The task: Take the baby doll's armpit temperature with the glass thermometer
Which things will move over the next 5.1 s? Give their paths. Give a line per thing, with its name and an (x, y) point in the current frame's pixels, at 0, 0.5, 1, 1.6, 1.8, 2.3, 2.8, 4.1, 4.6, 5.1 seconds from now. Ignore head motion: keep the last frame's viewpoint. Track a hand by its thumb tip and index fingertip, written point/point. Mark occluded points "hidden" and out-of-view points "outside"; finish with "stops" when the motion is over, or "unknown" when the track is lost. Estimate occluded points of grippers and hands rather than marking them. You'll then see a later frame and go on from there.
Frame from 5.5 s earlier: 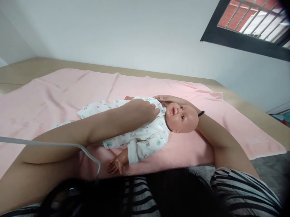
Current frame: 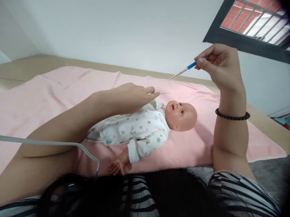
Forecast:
glass thermometer with blue end: (183, 71) (243, 41) (172, 69) (176, 62) (171, 62) (171, 54) (171, 60) (170, 63) stops
right hand: (199, 62)/(201, 59) (222, 40)/(207, 49) (199, 54)/(198, 60) (201, 51)/(200, 56) (193, 59)/(196, 58) (203, 50)/(205, 53) (192, 57)/(194, 61) (185, 63)/(188, 66) (184, 65)/(187, 66) (184, 64)/(185, 67)

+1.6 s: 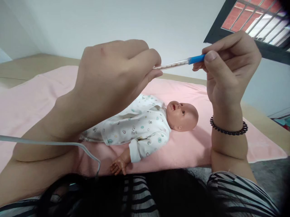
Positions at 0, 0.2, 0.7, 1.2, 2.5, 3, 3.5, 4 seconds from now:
glass thermometer with blue end: (179, 63) (174, 63) (175, 55) (175, 61) (173, 64) (172, 65) stops
left hand: (157, 69)/(147, 67) (151, 62)/(145, 63) (156, 55)/(156, 49) (153, 55)/(155, 55) (153, 58)/(149, 59) (155, 63)/(152, 62) (153, 62)/(151, 63) (152, 62)/(147, 63)
right hand: (204, 52)/(203, 57) (196, 60)/(199, 59) (206, 52)/(208, 54) (195, 58)/(196, 62) (188, 64)/(191, 66) (187, 66)/(190, 67) (186, 65)/(188, 68) (186, 65)/(183, 68)

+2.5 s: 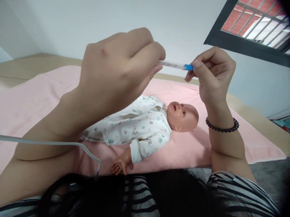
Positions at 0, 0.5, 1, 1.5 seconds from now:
right hand: (190, 65)/(192, 68) (188, 67)/(191, 68) (188, 66)/(190, 69) (188, 66)/(185, 70)

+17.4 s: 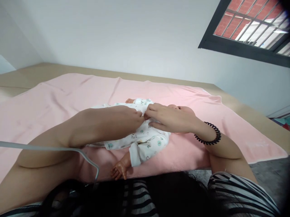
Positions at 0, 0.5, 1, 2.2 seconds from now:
white patterned baby onesie: (138, 133) (139, 129) (135, 126) (138, 127)
right hand: (152, 122)/(151, 123) (160, 130)/(162, 127) (164, 115)/(166, 116) (166, 116)/(162, 119)

